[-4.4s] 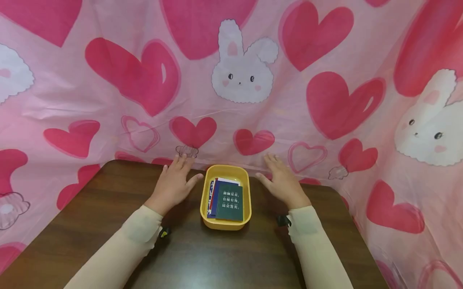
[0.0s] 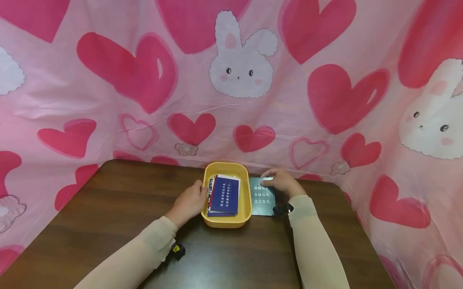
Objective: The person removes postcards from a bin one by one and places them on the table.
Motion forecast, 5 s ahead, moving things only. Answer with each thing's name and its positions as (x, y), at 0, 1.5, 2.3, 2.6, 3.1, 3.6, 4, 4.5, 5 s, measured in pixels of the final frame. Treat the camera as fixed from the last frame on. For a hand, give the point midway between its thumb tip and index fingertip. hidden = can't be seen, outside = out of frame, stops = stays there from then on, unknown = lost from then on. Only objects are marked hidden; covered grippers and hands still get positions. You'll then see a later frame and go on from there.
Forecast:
blue postcard with white text: (224, 195) (224, 195) (224, 195) (214, 197) (216, 196) (218, 197) (219, 196) (219, 194) (220, 188)
right hand: (262, 183) (251, 172) (220, 184) (219, 188) (221, 191) (222, 191) (223, 191) (218, 184) (226, 174)

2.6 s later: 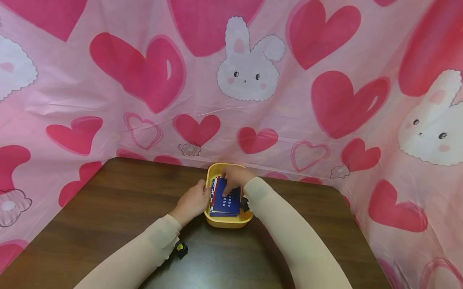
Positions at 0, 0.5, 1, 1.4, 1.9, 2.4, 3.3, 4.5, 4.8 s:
blue postcard with white text: (226, 197) (226, 196) (227, 197) (227, 196) (226, 194) (227, 188) (259, 174) (268, 201) (266, 201)
right hand: (222, 188) (223, 191) (225, 191) (225, 192) (221, 185) (228, 174) (263, 157) (265, 190) (264, 189)

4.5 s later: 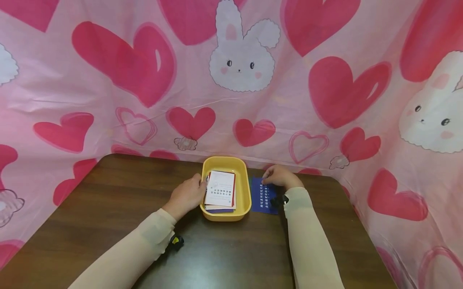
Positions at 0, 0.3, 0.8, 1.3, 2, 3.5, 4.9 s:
blue postcard with white text: (265, 195) (263, 195) (260, 194) (254, 196) stops
white postcard with dark text: (221, 189) (221, 189) (221, 189) (221, 189) (221, 189) (222, 184) (268, 172)
right hand: (263, 183) (262, 182) (260, 181) (254, 167) (225, 171) (225, 169) (270, 156)

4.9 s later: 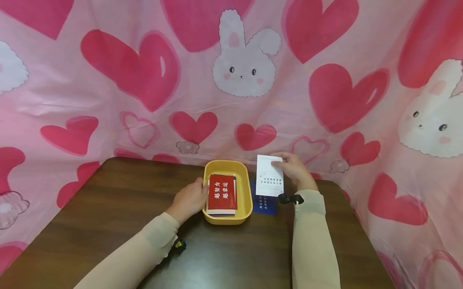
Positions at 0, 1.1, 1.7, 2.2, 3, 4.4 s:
white postcard with dark text: (270, 176) (266, 197) (265, 196) (262, 200) stops
right hand: (271, 160) (269, 186) (266, 185) (264, 172) (223, 173) (222, 180)

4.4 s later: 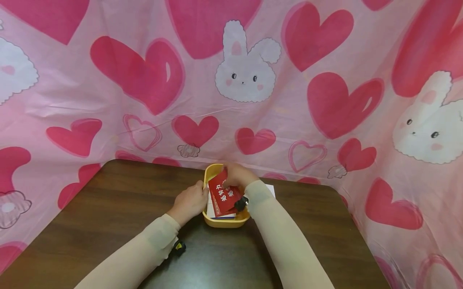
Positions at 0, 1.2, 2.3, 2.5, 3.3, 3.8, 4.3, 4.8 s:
red postcard with large white characters: (225, 189) (255, 175) (272, 191) (270, 194) (269, 196) stops
right hand: (222, 182) (254, 162) (272, 184) (271, 187) (270, 188) (267, 175) (262, 162) (243, 163)

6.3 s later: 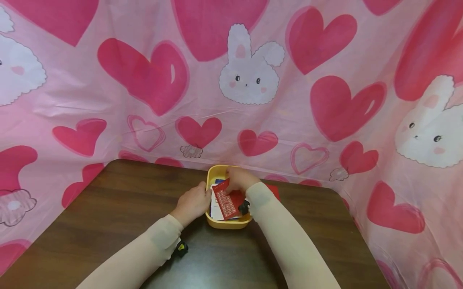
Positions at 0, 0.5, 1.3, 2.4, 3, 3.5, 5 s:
red postcard with small white text block: (229, 198) (233, 189) (250, 182) (278, 191) (273, 196) (272, 198) (269, 199)
right hand: (224, 186) (228, 176) (248, 168) (279, 180) (274, 186) (274, 190) (272, 179)

